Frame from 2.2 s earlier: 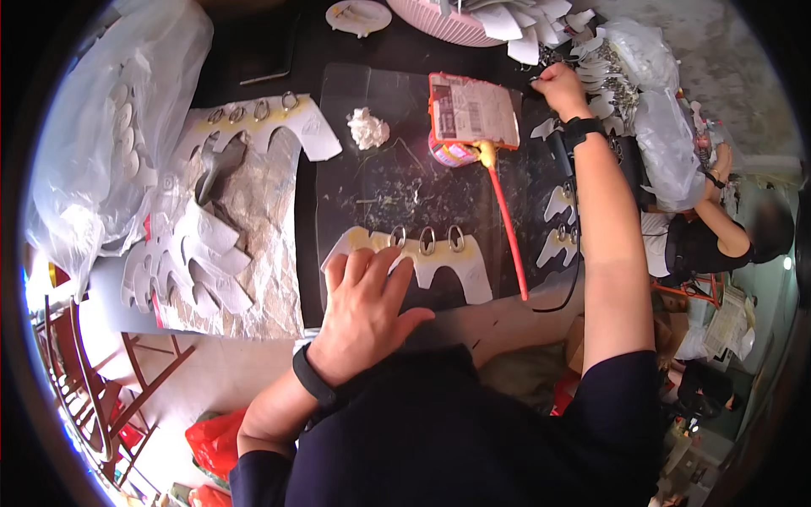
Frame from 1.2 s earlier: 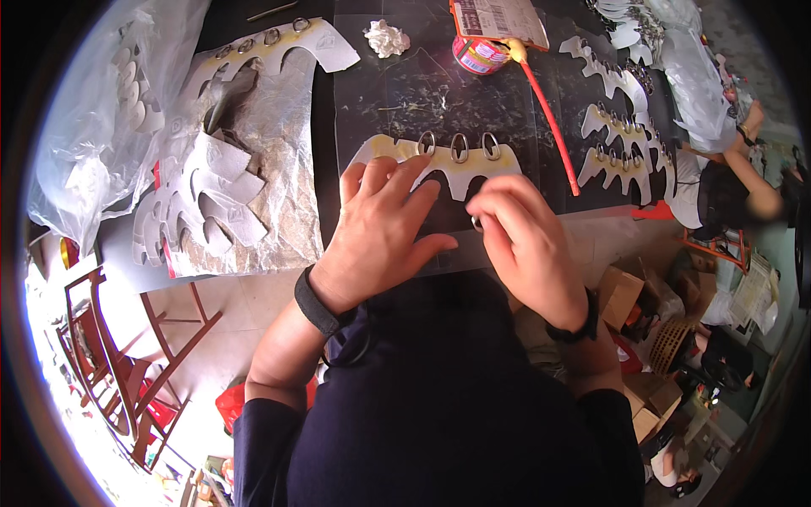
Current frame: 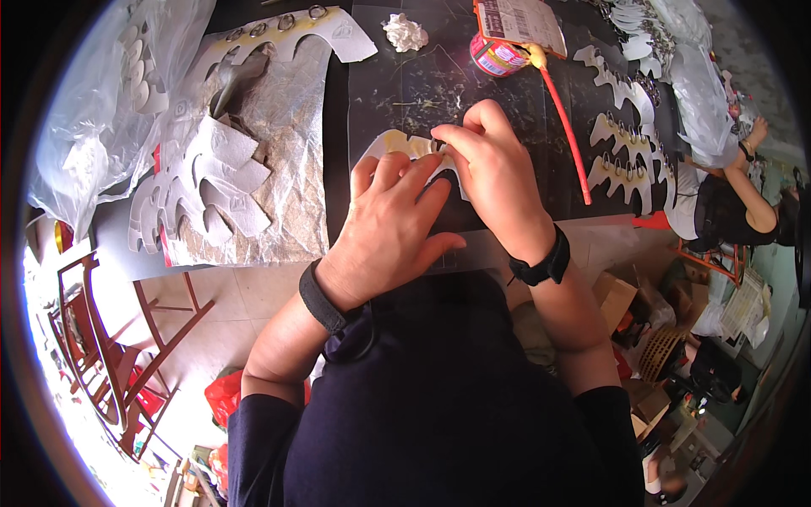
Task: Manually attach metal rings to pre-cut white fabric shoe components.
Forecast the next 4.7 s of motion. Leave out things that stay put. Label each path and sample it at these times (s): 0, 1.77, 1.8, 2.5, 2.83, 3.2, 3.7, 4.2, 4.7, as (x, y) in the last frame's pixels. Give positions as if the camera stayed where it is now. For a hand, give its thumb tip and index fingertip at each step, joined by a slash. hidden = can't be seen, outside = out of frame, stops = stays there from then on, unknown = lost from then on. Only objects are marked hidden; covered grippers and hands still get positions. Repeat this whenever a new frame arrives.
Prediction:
oval metal ring: (437, 141) (411, 141) (412, 139) (415, 138) (412, 136) stops
left hand: (451, 242)/(445, 187) (428, 242)/(421, 186) (429, 243)/(422, 187) (429, 245)/(422, 185) (431, 241)/(425, 175) (431, 238)/(428, 169) (430, 237)/(424, 166) (428, 237)/(425, 158) (431, 234)/(424, 150)
right hand: (457, 149)/(444, 135) (444, 136)/(430, 126) (442, 135)/(426, 125) (415, 126)/(422, 119) (416, 124)/(423, 121) (418, 124)/(423, 123) (427, 126)/(418, 117) (427, 131)/(418, 124) (428, 132)/(421, 124)

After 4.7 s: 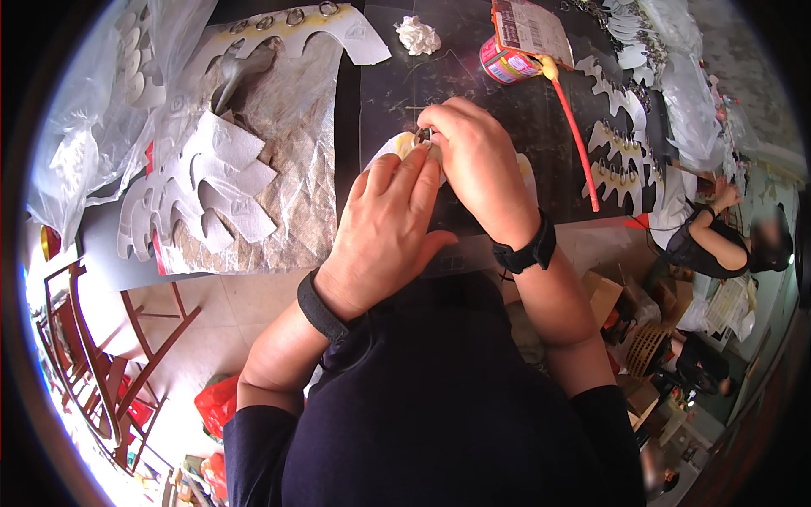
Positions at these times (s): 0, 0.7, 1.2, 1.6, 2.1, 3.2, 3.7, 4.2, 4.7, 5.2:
white fabric shoe piece with glue and rings: (437, 160) (437, 160) (437, 160) (437, 160) (437, 160) (437, 160) (458, 160) (452, 187) (308, 139) (261, 97)
oval metal ring: (423, 134) (417, 138) (413, 138) (415, 137) (413, 136) (422, 136) (416, 133) (407, 150) (253, 91) hidden
left hand: (439, 238)/(437, 155) (437, 234)/(429, 155) (431, 236)/(428, 156) (427, 236)/(428, 153) (432, 232)/(425, 146) (406, 217)/(388, 165) (382, 183)/(379, 139) (372, 186)/(376, 148) (197, 112)/(203, 88) (179, 100)/(171, 79)
right hand: (438, 137)/(432, 128) (426, 139)/(426, 134) (417, 139)/(420, 138) (420, 138)/(425, 135) (422, 137)/(424, 136) (440, 133)/(436, 126) (521, 189)/(532, 156) (516, 200)/(521, 172) (411, 146)/(403, 135) (349, 165)/(337, 146)

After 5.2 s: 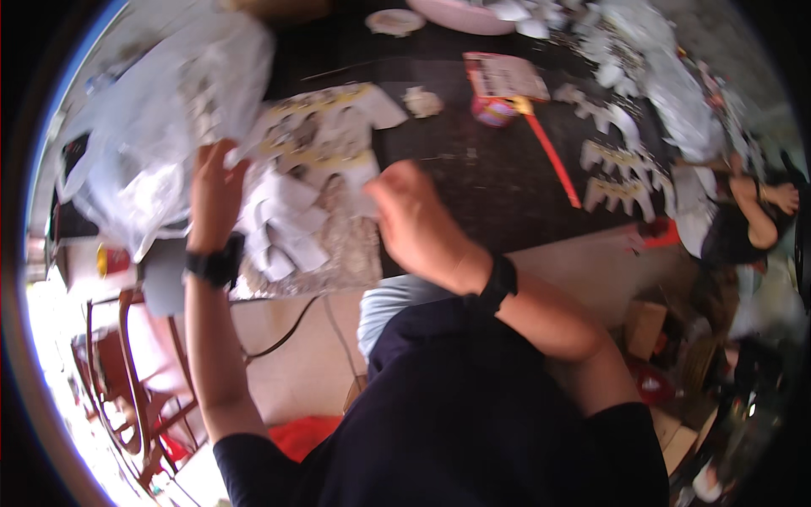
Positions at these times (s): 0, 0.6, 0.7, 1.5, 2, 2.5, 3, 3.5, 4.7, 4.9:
white fabric shoe piece with folded tabs and rings: (602, 114) (602, 114) (594, 113) (614, 114) (660, 273) (460, 229) (439, 206) stops
left hand: (242, 161)/(235, 144) (431, 278)/(433, 258) (446, 276)/(448, 255) (462, 290)/(463, 268) (497, 315)/(503, 289) (440, 279)/(426, 230) (425, 293)/(430, 258) (434, 302)/(436, 268) (439, 294)/(440, 278) (439, 295)/(441, 277)
right hand: (382, 209)/(371, 194) (617, 126)/(614, 117) (618, 117)/(616, 104) (645, 115)/(636, 104) (705, 243)/(693, 231) (481, 169)/(462, 157) (449, 235)/(442, 227) (447, 249)/(448, 244) (454, 240)/(457, 233) (454, 239)/(457, 232)

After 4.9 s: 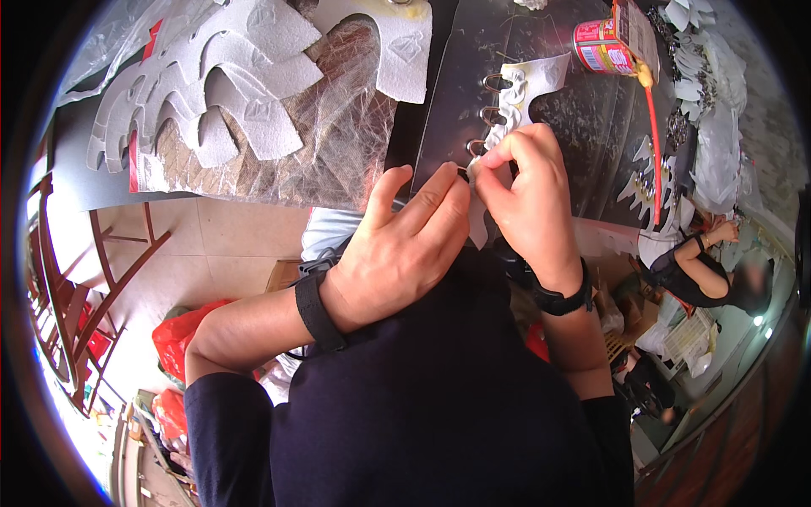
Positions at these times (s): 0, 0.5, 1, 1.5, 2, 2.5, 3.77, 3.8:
white fabric shoe piece with folded tabs and rings: (504, 124) (497, 133) (494, 133) (493, 132) (496, 133) (492, 130) (480, 123) (482, 119)
right hand: (483, 165)/(496, 162) (483, 166)/(501, 146) (478, 161)/(499, 144) (477, 161)/(499, 144) (477, 161)/(499, 142) (472, 160)/(492, 138) (466, 160)/(482, 140) (466, 160)/(482, 140)

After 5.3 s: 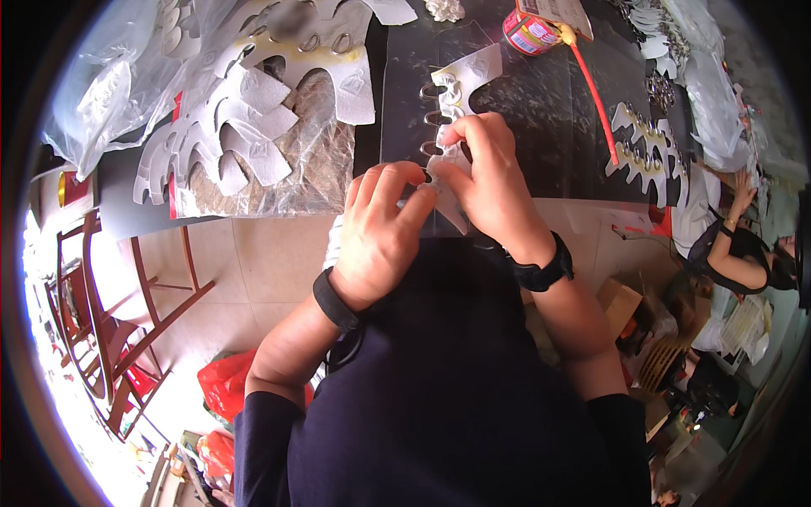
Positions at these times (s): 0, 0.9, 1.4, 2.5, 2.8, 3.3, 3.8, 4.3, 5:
white fabric shoe piece with folded tabs and rings: (451, 137) (479, 146) (474, 133) (471, 123) (469, 121) (465, 121) (455, 174) (497, 303) (533, 278)
left hand: (414, 204)/(426, 194) (448, 200)/(417, 139) (467, 177)/(444, 126) (468, 169)/(442, 121) (469, 172)/(445, 121) (461, 179)/(445, 133) (441, 198)/(428, 196) (460, 309)/(468, 278) (486, 274)/(511, 233)
right hand: (443, 165)/(449, 140) (467, 181)/(482, 113) (480, 181)/(497, 102) (487, 174)/(497, 163) (484, 176)/(497, 162) (472, 175)/(487, 133) (484, 235)/(503, 181) (527, 304)/(525, 288) (574, 269)/(551, 251)

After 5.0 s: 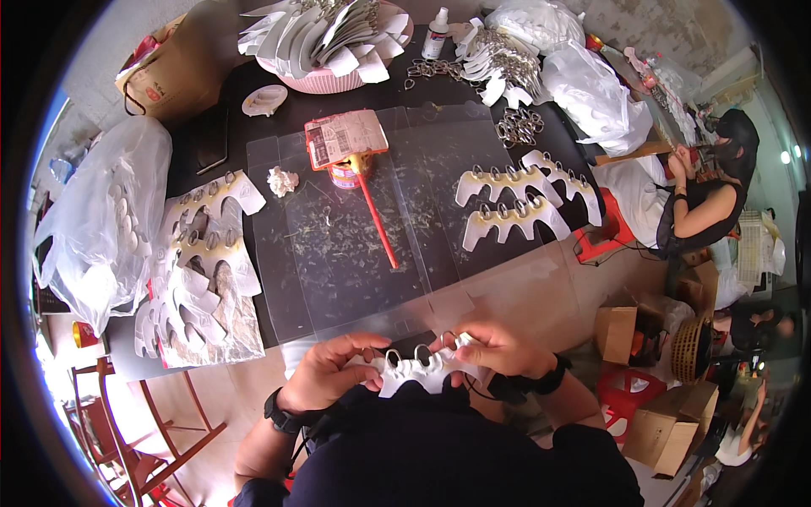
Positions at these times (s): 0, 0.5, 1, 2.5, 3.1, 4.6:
white fabric shoe piece with folded tabs and rings: (418, 371) (407, 394) (367, 374) (513, 98) (289, 6) hidden
left hand: (374, 379)/(385, 341) (349, 409)/(366, 359) (286, 362)/(319, 318) (331, 38)/(329, 24) (339, 53)/(338, 29) (381, 359)/(382, 335)
right hand: (454, 352)/(435, 343) (464, 381)/(431, 365) (454, 381)/(422, 344) (589, 91)/(560, 88) outside (584, 207)/(592, 191)

